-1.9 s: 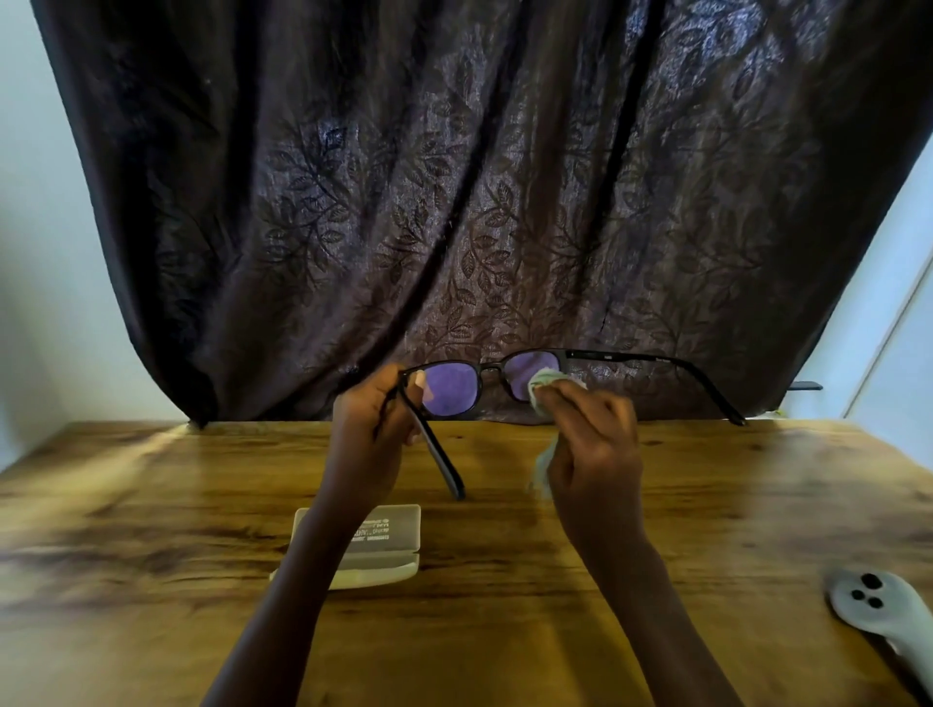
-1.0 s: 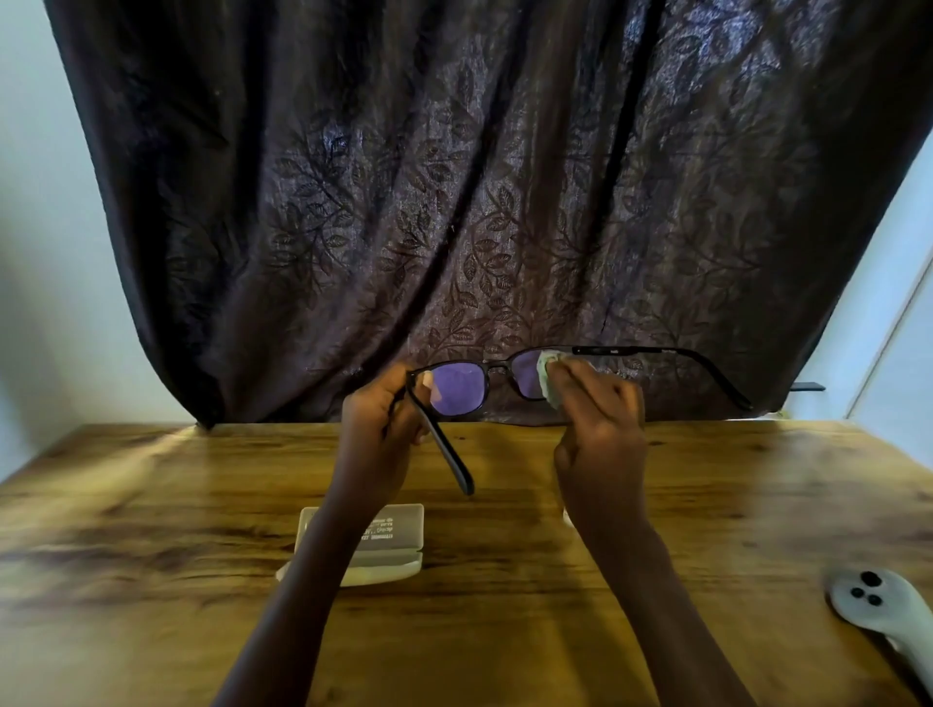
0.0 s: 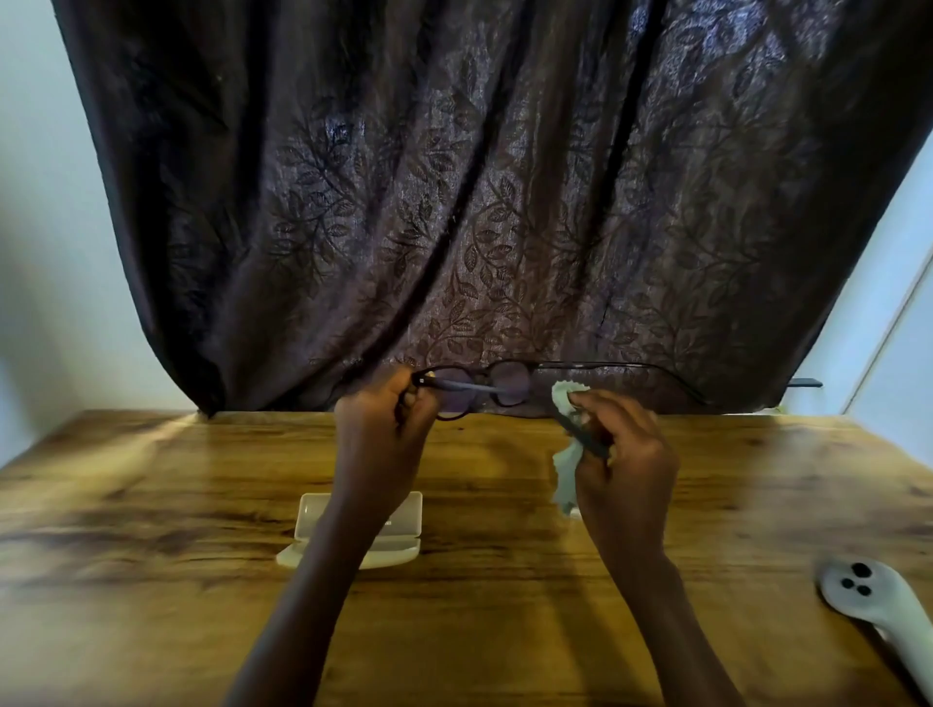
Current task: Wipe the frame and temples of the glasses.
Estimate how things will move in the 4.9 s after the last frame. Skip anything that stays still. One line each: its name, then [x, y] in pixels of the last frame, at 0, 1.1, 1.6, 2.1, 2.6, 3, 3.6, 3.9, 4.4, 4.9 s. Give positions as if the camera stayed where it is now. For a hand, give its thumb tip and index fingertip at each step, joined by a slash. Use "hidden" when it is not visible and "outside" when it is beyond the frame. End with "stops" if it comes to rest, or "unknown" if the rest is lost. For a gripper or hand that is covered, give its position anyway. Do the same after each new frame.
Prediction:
black-framed glasses: [483, 376] [432, 349] [434, 363] [424, 355] [438, 363] [433, 363] [449, 313] [445, 304] [456, 302] [464, 302]
light green cleaning cloth: [567, 437] [431, 372] [486, 372] [441, 377] [502, 372] [500, 371] [453, 323] [549, 326] [487, 311] [482, 312]
left hand: [429, 383]/[422, 409] [425, 414]/[412, 407] [416, 399]/[410, 411] [436, 412]/[421, 414] [420, 411]/[417, 414] [417, 414]/[411, 417] [464, 329]/[441, 339] [413, 304]/[401, 315] [454, 303]/[435, 311] [461, 309]/[444, 314]
right hand: [592, 422]/[575, 389] [463, 392]/[448, 352] [519, 365]/[511, 345] [477, 368]/[461, 348] [525, 364]/[517, 347] [525, 364]/[511, 346] [471, 343]/[465, 312] [560, 321]/[548, 309] [515, 315]/[504, 297] [513, 324]/[507, 301]

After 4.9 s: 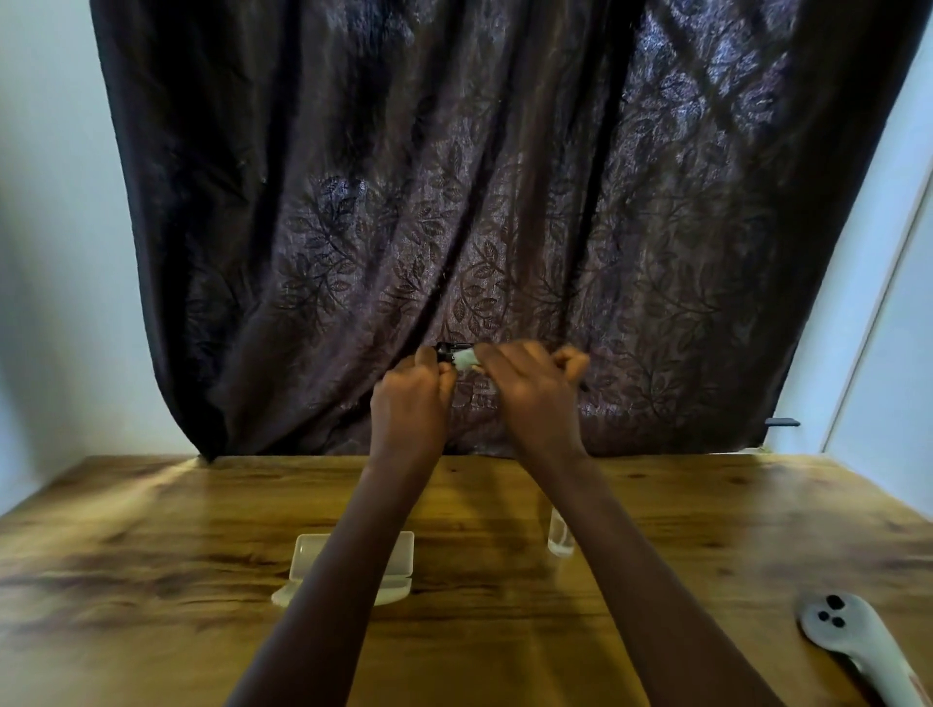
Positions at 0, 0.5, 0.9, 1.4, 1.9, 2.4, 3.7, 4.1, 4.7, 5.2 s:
black-framed glasses: [449, 351] [444, 348] [433, 349] [427, 351] [431, 355] [426, 353] [433, 358] [430, 370] [419, 350] [413, 380]
light green cleaning cloth: [465, 360] [539, 371] [439, 360] [531, 403] [442, 367] [526, 389] [513, 386] [537, 387] [577, 388] [573, 361]
left hand: [446, 358]/[431, 362] [412, 355]/[401, 369] [442, 363]/[425, 360] [393, 359]/[383, 371] [434, 371]/[419, 375] [397, 358]/[387, 369] [412, 367]/[404, 380] [425, 361]/[406, 383] [417, 434]/[415, 418] [425, 457]/[414, 455]
right hand: [492, 370]/[487, 350] [545, 363]/[537, 350] [465, 365]/[455, 350] [534, 368]/[528, 379] [458, 388]/[457, 361] [534, 370]/[529, 374] [512, 371]/[513, 361] [554, 367]/[546, 381] [572, 337]/[581, 364] [577, 301]/[577, 318]

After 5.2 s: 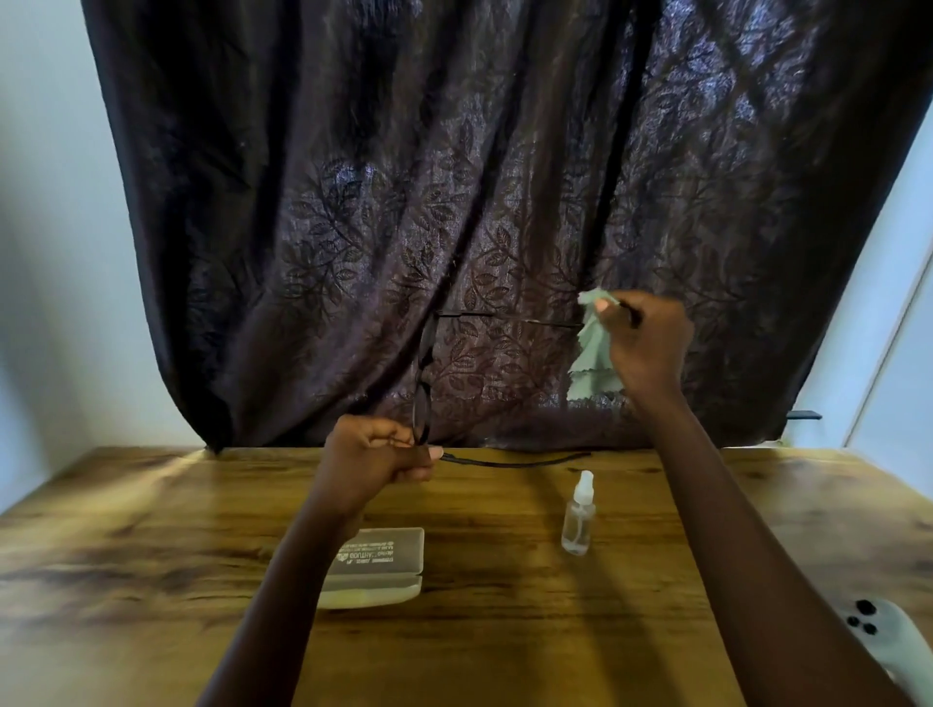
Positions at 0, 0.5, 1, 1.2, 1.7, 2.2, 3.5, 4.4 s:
black-framed glasses: [424, 375] [435, 378] [433, 376] [440, 375] [445, 389] [440, 381] [466, 359] [461, 360]
light green cleaning cloth: [593, 354] [514, 399] [477, 444] [486, 434] [567, 411] [484, 443] [518, 416] [515, 422]
left hand: [437, 456]/[426, 453] [448, 397]/[450, 401] [446, 402]/[454, 406] [455, 399]/[461, 400] [414, 385]/[420, 392] [461, 395]/[469, 409] [440, 372]/[447, 356] [439, 369]/[445, 355]
right hand: [599, 290]/[599, 308] [527, 361]/[524, 332] [482, 421]/[464, 387] [488, 411]/[481, 385] [572, 375]/[564, 359] [487, 398]/[484, 389] [520, 377]/[525, 354] [518, 373]/[517, 352]

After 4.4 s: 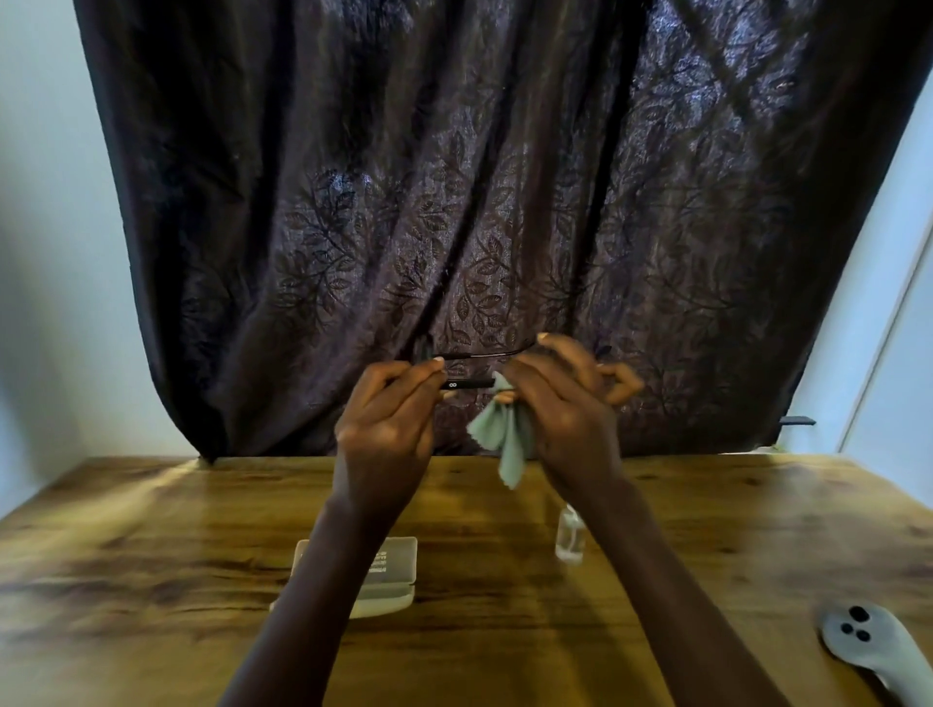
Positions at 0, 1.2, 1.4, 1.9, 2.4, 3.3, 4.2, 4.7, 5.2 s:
black-framed glasses: [449, 369] [428, 365] [435, 366] [432, 365] [438, 363] [490, 508] [491, 481] [491, 470] [479, 445]
light green cleaning cloth: [503, 430] [539, 408] [569, 393] [487, 428] [481, 431] [519, 394] [544, 536] [553, 524] [535, 514]
left hand: [427, 378]/[433, 364] [396, 380]/[403, 360] [408, 381]/[413, 361] [426, 377]/[428, 371] [444, 373]/[439, 370] [462, 468]/[438, 467] [414, 481]/[421, 479] [405, 466]/[423, 477] [396, 449]/[412, 458]
right hand: [506, 382]/[505, 361] [540, 373]/[538, 351] [568, 352]/[562, 334] [493, 387]/[486, 367] [484, 397]/[485, 371] [514, 355]/[504, 344] [566, 496]/[553, 468] [567, 473]/[550, 464] [561, 480]/[546, 463]

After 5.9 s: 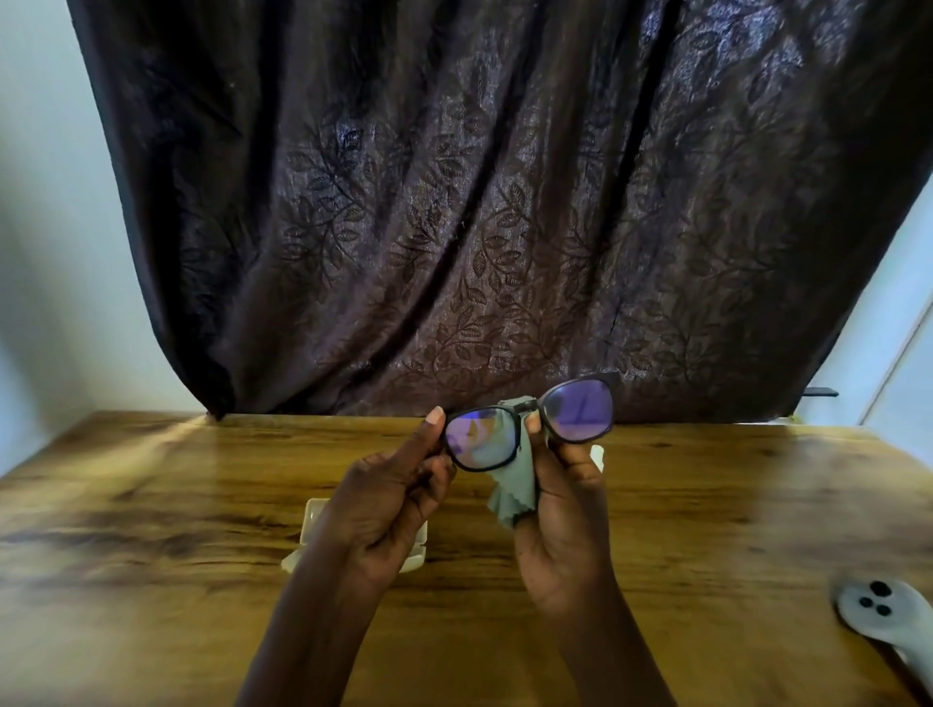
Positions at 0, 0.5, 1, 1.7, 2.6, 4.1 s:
black-framed glasses: [529, 408] [534, 418] [537, 412] [542, 419] [528, 421] [520, 460]
light green cleaning cloth: [513, 478] [512, 492] [465, 520] [463, 523] [450, 533] [554, 460]
left hand: [444, 419]/[459, 429] [451, 422]/[467, 432] [454, 420]/[469, 437] [455, 425]/[473, 441] [441, 427]/[457, 447] [448, 446]/[462, 460]
right hand: [524, 429]/[505, 415] [527, 438]/[499, 436] [472, 478]/[450, 465] [471, 482]/[447, 471] [455, 487]/[432, 476] [526, 428]/[514, 438]

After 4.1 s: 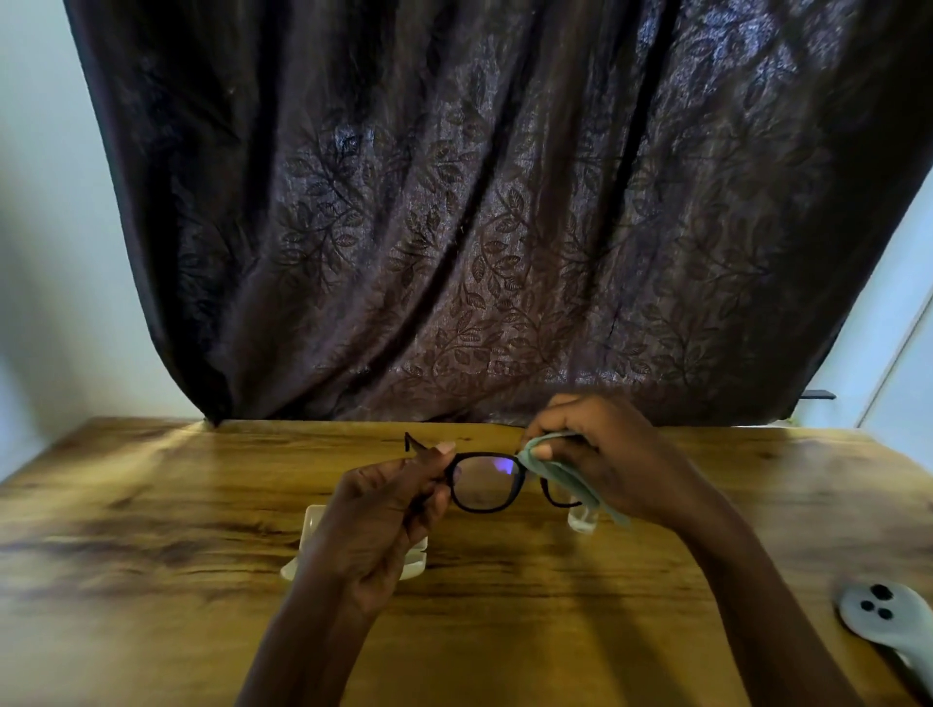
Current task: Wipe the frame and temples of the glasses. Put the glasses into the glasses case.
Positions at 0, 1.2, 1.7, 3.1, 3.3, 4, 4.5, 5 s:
black-framed glasses: [522, 466] [475, 502] [512, 460] [483, 466] [486, 469] [499, 494] [483, 519] [487, 499]
light green cleaning cloth: [555, 466] [490, 501] [565, 467] [651, 571] [650, 598] [635, 601] stops
left hand: [450, 453]/[463, 466] [448, 469]/[457, 479] [431, 444]/[441, 455] [400, 451]/[410, 465] [407, 456]/[413, 468] [420, 476]/[427, 483] [412, 503]/[414, 485] [415, 500]/[429, 491]
right hand: [527, 434]/[515, 444] [453, 450]/[450, 451] [543, 430]/[531, 437] [659, 553]/[655, 543] [660, 585]/[655, 569] [601, 468]/[576, 497] [561, 465]/[550, 482] [560, 437]/[550, 447]

